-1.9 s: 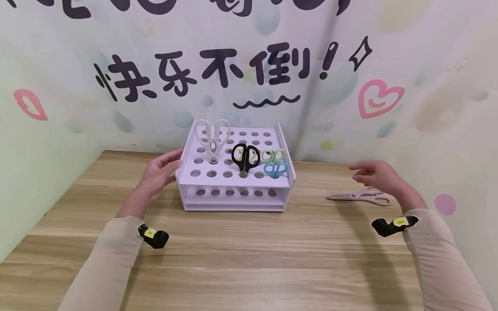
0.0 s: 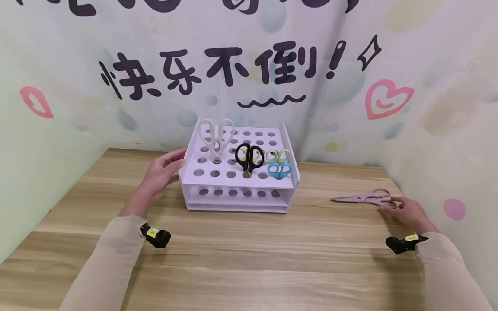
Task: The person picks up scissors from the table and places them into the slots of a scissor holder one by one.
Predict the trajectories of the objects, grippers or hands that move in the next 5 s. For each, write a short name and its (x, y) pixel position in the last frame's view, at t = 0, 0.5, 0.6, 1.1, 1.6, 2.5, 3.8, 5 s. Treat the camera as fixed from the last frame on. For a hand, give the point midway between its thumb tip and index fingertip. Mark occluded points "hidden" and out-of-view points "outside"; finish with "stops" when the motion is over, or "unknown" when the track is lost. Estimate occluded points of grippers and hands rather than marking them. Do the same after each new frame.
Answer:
large dusty pink scissors: (363, 199) (363, 199) (363, 198) (363, 198) (363, 198) (360, 189) (339, 178) (290, 176)
right hand: (385, 202) (386, 201) (386, 201) (384, 207) (381, 213) (385, 192) (365, 163) (315, 155)

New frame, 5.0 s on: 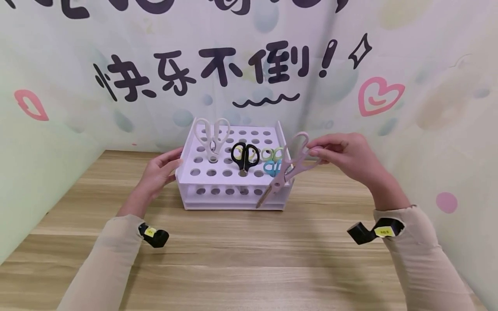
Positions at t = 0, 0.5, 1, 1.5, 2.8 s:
large dusty pink scissors: (285, 174) (252, 168) (232, 142) (222, 142) hidden
right hand: (309, 153) (276, 142) (256, 114) (237, 115) unknown

